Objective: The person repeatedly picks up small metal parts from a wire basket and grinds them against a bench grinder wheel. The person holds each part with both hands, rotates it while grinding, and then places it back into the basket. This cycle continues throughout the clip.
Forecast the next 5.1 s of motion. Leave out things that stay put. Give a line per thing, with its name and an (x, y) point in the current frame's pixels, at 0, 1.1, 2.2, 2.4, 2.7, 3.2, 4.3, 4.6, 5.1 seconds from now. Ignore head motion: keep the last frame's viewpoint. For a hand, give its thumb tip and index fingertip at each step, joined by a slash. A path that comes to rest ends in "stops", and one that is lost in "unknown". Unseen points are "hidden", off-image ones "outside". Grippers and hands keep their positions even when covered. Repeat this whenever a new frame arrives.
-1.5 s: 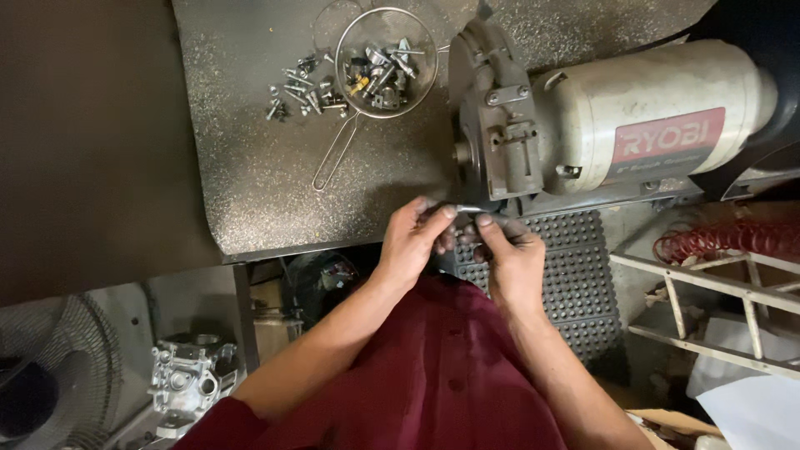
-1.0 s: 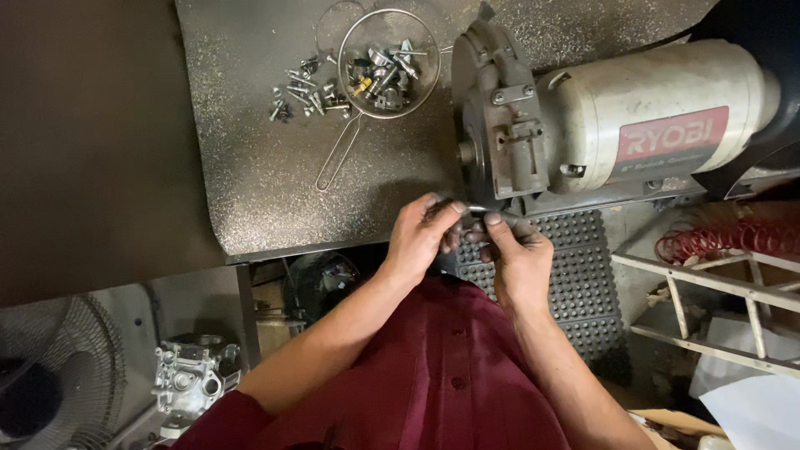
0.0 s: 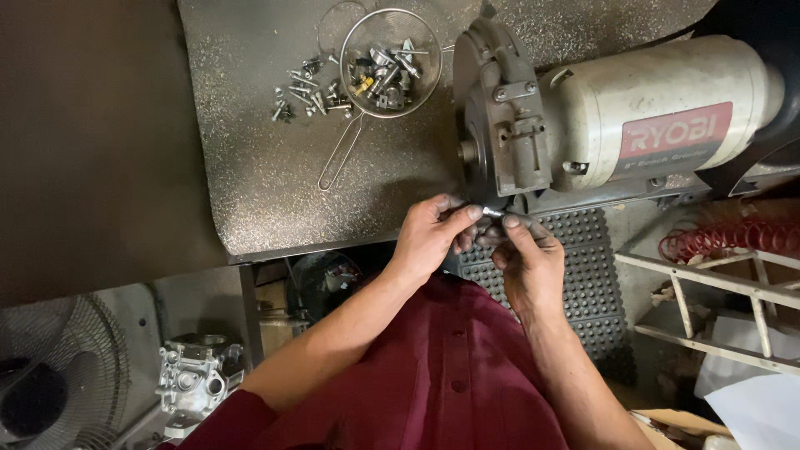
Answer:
left hand: (479, 211)/(477, 217) (475, 205)/(469, 217) (471, 210)/(471, 211) (463, 206)/(464, 207) (469, 207)/(472, 210) (473, 215)/(473, 208) (467, 210)/(465, 211) stops

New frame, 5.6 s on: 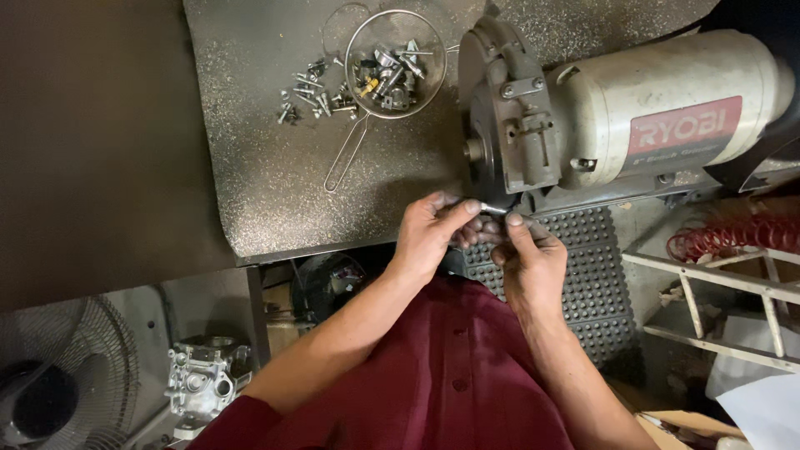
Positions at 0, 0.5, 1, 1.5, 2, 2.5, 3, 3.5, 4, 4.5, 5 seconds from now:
left hand: (478, 205)/(474, 210) (472, 201)/(468, 208) (476, 201)/(472, 209) (478, 208)/(474, 210) (482, 204)/(479, 213) (486, 211)/(482, 216) (488, 206)/(481, 221) (485, 211)/(481, 219) (479, 207)/(477, 214) (492, 219)/(485, 220) (492, 227)/(486, 216)
right hand: (511, 213)/(503, 223) (499, 216)/(493, 219) (507, 214)/(502, 216) (512, 210)/(506, 216) (510, 209)/(504, 213) (518, 211)/(510, 217) (520, 216)/(516, 218) (518, 211)/(514, 224) (488, 226)/(491, 222) (490, 230)/(486, 228) (485, 238)/(482, 239)

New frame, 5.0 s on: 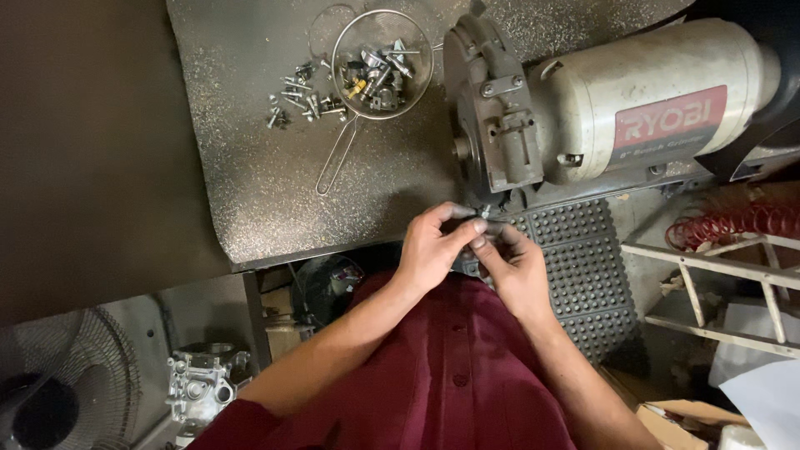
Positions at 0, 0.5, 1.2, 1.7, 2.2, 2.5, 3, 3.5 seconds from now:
small cylindrical metal part: (482, 215) (480, 217) (487, 220) (478, 213) (479, 213) (435, 208) (383, 117) hidden
left hand: (483, 226)/(477, 215) (473, 219)/(474, 217) (470, 230)/(473, 231) (473, 236)/(473, 229) (474, 239)/(470, 228) (429, 231)/(419, 221) (328, 296)/(322, 288) (303, 248)/(300, 241)
right hand: (476, 237)/(474, 238) (479, 231)/(482, 224) (495, 223)/(499, 218) (479, 218)/(481, 213) (474, 224)/(474, 223) (431, 217)/(434, 215) (373, 129)/(383, 122) (275, 180)/(277, 163)

